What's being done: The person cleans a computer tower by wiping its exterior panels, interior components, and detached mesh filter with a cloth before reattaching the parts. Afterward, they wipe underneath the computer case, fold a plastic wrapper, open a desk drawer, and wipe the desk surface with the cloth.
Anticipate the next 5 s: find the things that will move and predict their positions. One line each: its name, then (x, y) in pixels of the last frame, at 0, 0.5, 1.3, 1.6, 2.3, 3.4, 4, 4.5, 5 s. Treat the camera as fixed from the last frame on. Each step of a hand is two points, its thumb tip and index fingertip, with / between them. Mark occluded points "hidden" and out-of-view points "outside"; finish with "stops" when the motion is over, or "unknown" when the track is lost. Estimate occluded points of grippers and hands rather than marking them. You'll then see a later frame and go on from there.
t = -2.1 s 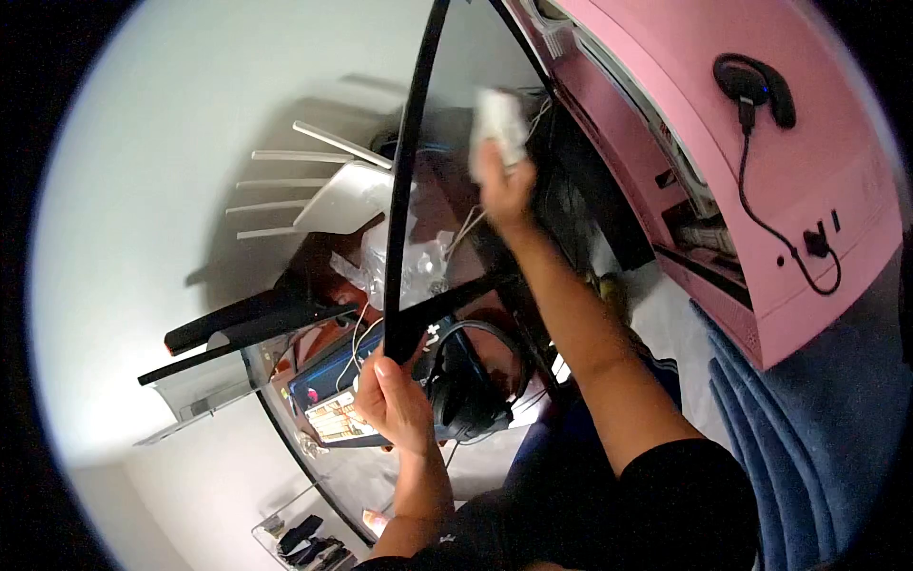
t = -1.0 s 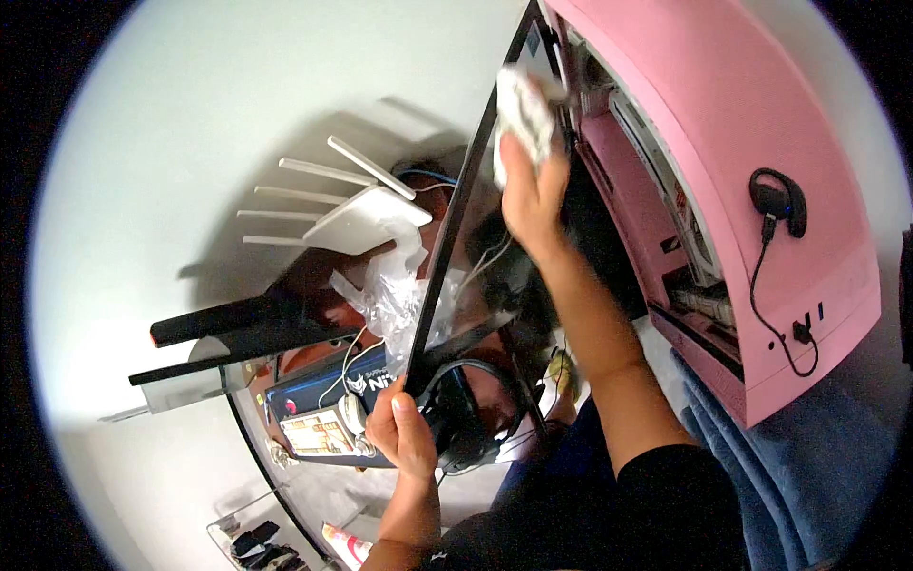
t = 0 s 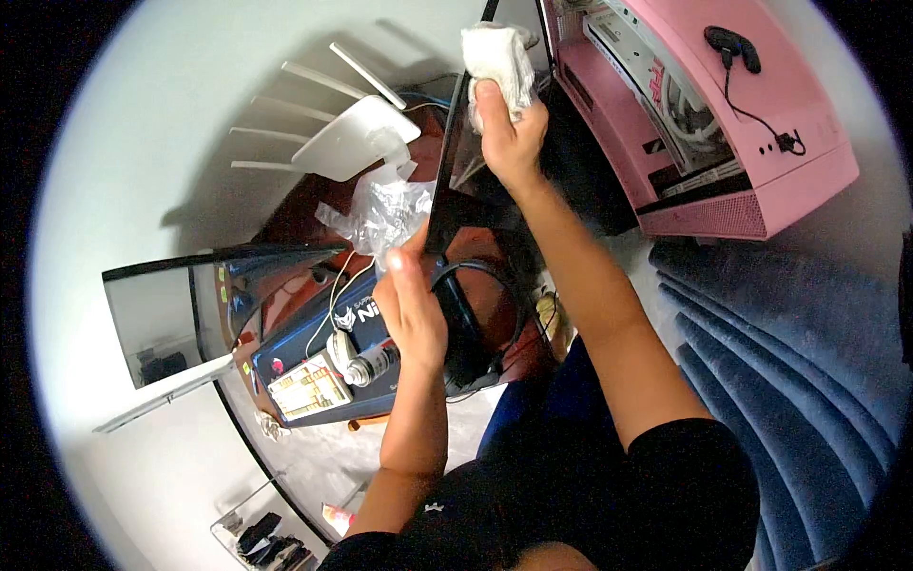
white cleaning cloth: (499, 69) (517, 188) (558, 239) (584, 249) hidden hidden (580, 76) (599, 216) (553, 292)
black-edged glass side panel: (492, 157) (485, 144) (484, 145) (519, 149) (614, 87) (584, 179) (521, 176) (512, 154) (529, 50)
left hand: (382, 255)/(425, 225) (407, 235)/(420, 217) (399, 239)/(382, 212) (417, 241)/(409, 218) (411, 243)/(414, 218) (421, 243)/(421, 211) (412, 243)/(418, 221) (421, 244)/(396, 221) (538, 321)/(488, 266)
right hand: (467, 116)/(482, 66) (509, 189)/(506, 197) (605, 239)/(563, 190) (589, 240)/(590, 219) (600, 139)/(609, 111) (576, 87)/(600, 72) (571, 92)/(569, 72) (611, 216)/(604, 185) (621, 264)/(568, 241)

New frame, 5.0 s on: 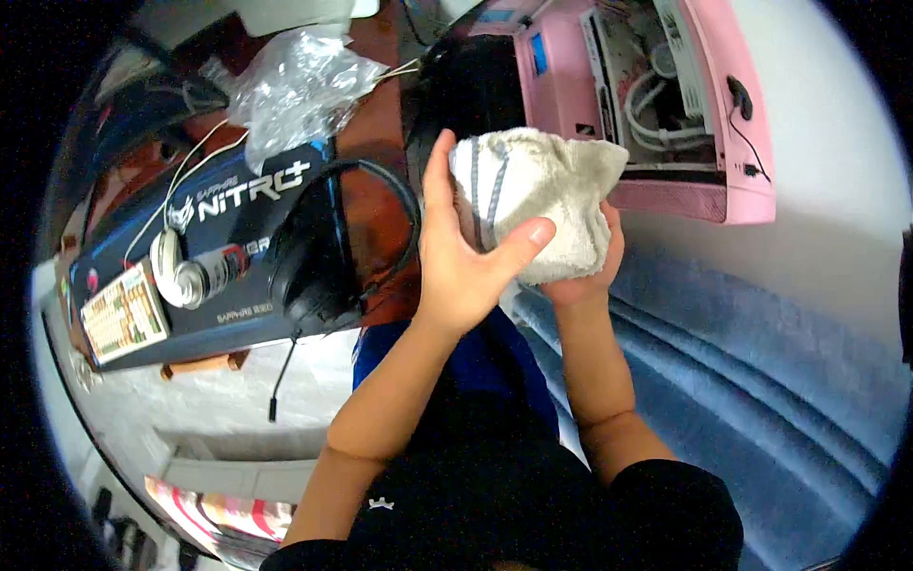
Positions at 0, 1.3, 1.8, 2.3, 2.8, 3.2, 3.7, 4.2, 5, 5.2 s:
white cleaning cloth: (535, 200) (544, 150) (537, 105) (532, 113) (534, 140) (527, 48) (527, 76) (540, 152) stops
left hand: (539, 220)/(464, 143) (549, 167)/(540, 141) (543, 113)/(533, 99) (536, 122)/(533, 102) (538, 154)/(539, 142) (522, 56)/(519, 49) (530, 88)/(527, 83) (537, 161)/(534, 147) stops
right hand: (604, 198)/(558, 155) (575, 282)/(567, 279) (571, 272)/(565, 271) (574, 267)/(567, 264) (576, 273)/(569, 270) (580, 269)/(572, 265) (575, 277)/(568, 273) (566, 277)/(559, 270) stops

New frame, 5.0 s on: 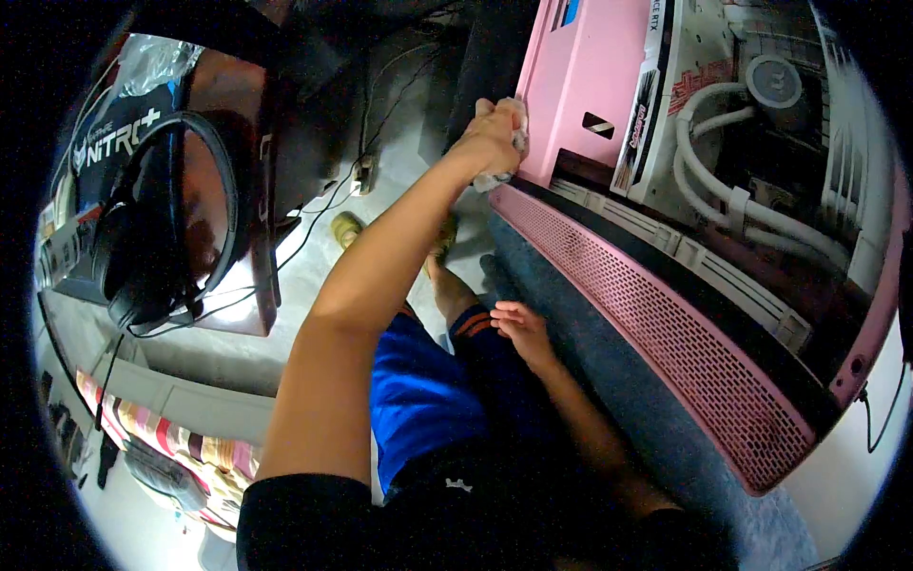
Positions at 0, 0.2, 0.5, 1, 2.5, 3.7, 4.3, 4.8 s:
white cleaning cloth: (508, 138) (510, 135) (520, 104) (521, 114) (412, 295) (483, 298) stops
left hand: (516, 151)/(511, 123) (518, 146)/(512, 122) (528, 107)/(522, 87) (522, 110)/(522, 87) (388, 285)/(400, 200) (669, 177)/(676, 120) (662, 155)/(689, 132) (661, 170)/(673, 124)
right hand: (500, 321)/(498, 305) (499, 318)/(495, 301) (502, 317)/(498, 304) (490, 327)/(486, 316) (390, 317)/(397, 262) (462, 281)/(474, 263) (465, 287)/(475, 272) (464, 288)/(475, 275)

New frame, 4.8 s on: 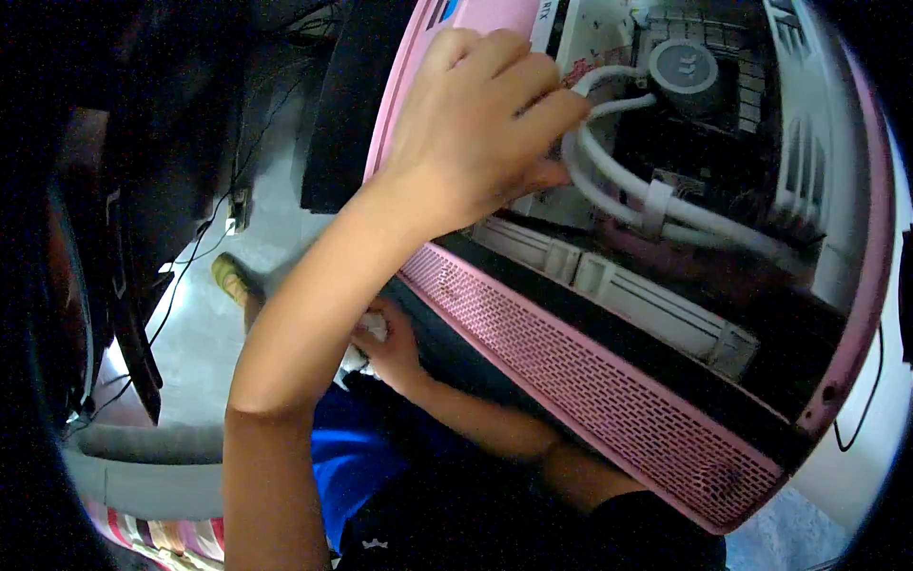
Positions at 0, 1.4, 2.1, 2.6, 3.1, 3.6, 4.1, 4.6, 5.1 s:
white cleaning cloth: (367, 337) (359, 327) (345, 351) (344, 363) (343, 375) (325, 368) (293, 372) outside (372, 186)
black-edged glass side panel: hidden hidden hidden (607, 41) (596, 98) (583, 65) stops
left hand: (557, 161)/(573, 105) (181, 253)/(139, 232) unknown
right hand: (347, 327)/(356, 309) (360, 303)/(362, 297) (343, 326)/(344, 316) (334, 351)/(341, 327) (331, 361)/(334, 342) (309, 353)/(316, 341) (311, 351)/(298, 327) outside (369, 226)/(356, 202)

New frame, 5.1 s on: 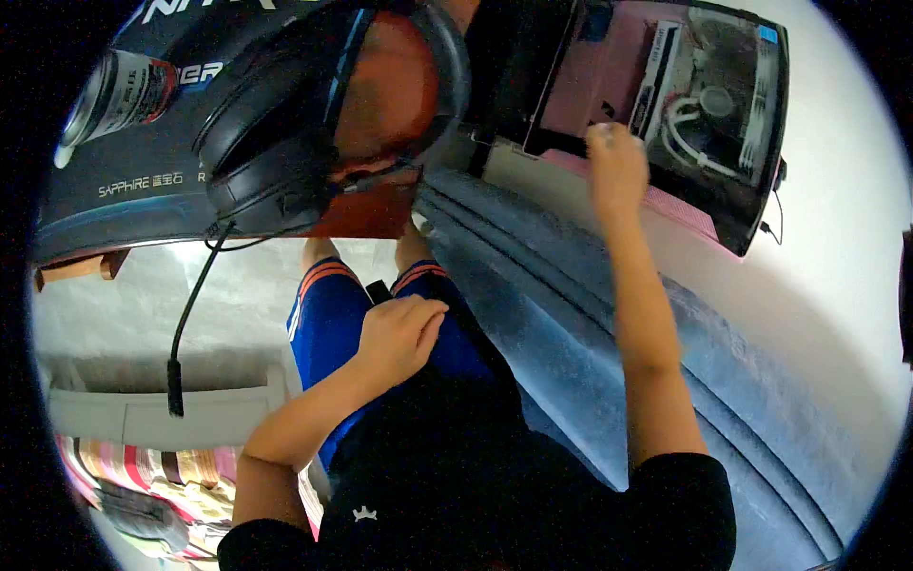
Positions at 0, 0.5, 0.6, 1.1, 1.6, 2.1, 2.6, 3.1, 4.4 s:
white cleaning cloth: (606, 131) (533, 43) (533, 45) (531, 62) outside (540, 59) (508, 183) hidden hidden
pink computer tower: (663, 121) (663, 121) (663, 121) (663, 121) (663, 121) (663, 121) (663, 121) (663, 121) (643, 102)
left hand: (440, 318)/(440, 310) (425, 291)/(429, 283) (437, 278)/(440, 269) (484, 238)/(484, 227) (462, 240)/(462, 228) (472, 277)/(475, 259) (597, 276)/(608, 244) (809, 187)/(808, 133) (789, 15)/(778, 7)
right hand: (599, 146)/(596, 135) (531, 50)/(541, 31) (521, 59)/(538, 37) (521, 72)/(534, 50) outside (524, 72)/(541, 55) (518, 185)/(518, 182) (606, 179)/(601, 175) (566, 201)/(558, 187)

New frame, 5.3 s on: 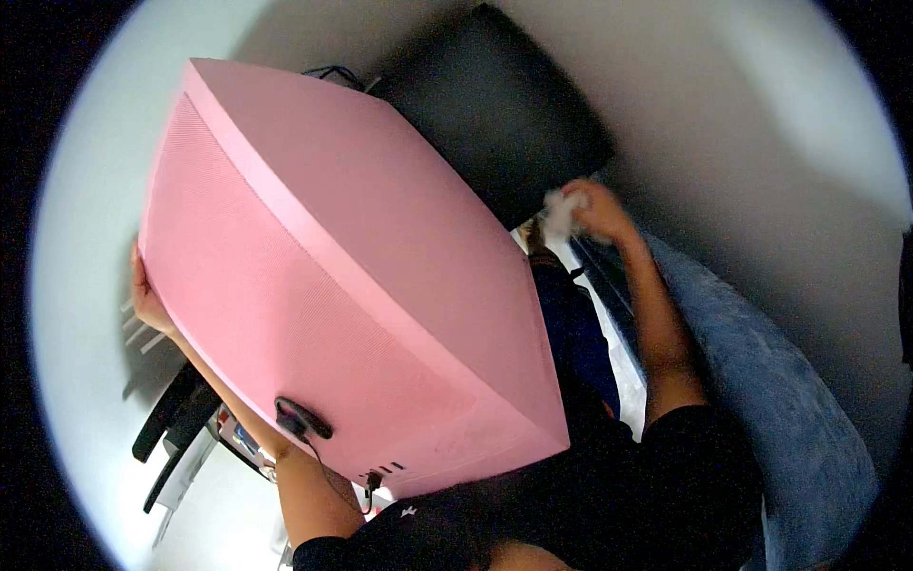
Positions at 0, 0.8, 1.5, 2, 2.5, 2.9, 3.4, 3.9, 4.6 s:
white cleaning cloth: (564, 214) (529, 94) (429, 55) (548, 207) (537, 258) (541, 253) hidden hidden (568, 210)
pink computer tower: (349, 278) (351, 285) (341, 275) (346, 286) (355, 282) (356, 261) (409, 202) (415, 187) (396, 212)
left hand: (138, 264)/(147, 232) (151, 277)/(163, 248) (154, 284)/(163, 256) (150, 275)/(159, 241) (145, 266)/(156, 237) (137, 233)/(148, 208) (143, 143)/(161, 123) (143, 161)/(159, 135) (162, 174)/(184, 155)
right hand: (574, 217)/(561, 191) (519, 115)/(514, 96) (433, 69)/(421, 53) (554, 220)/(545, 202) (538, 246)/(522, 246) (545, 237)/(535, 242) (607, 228)/(597, 234) (635, 269)/(625, 273) (562, 217)/(552, 220)

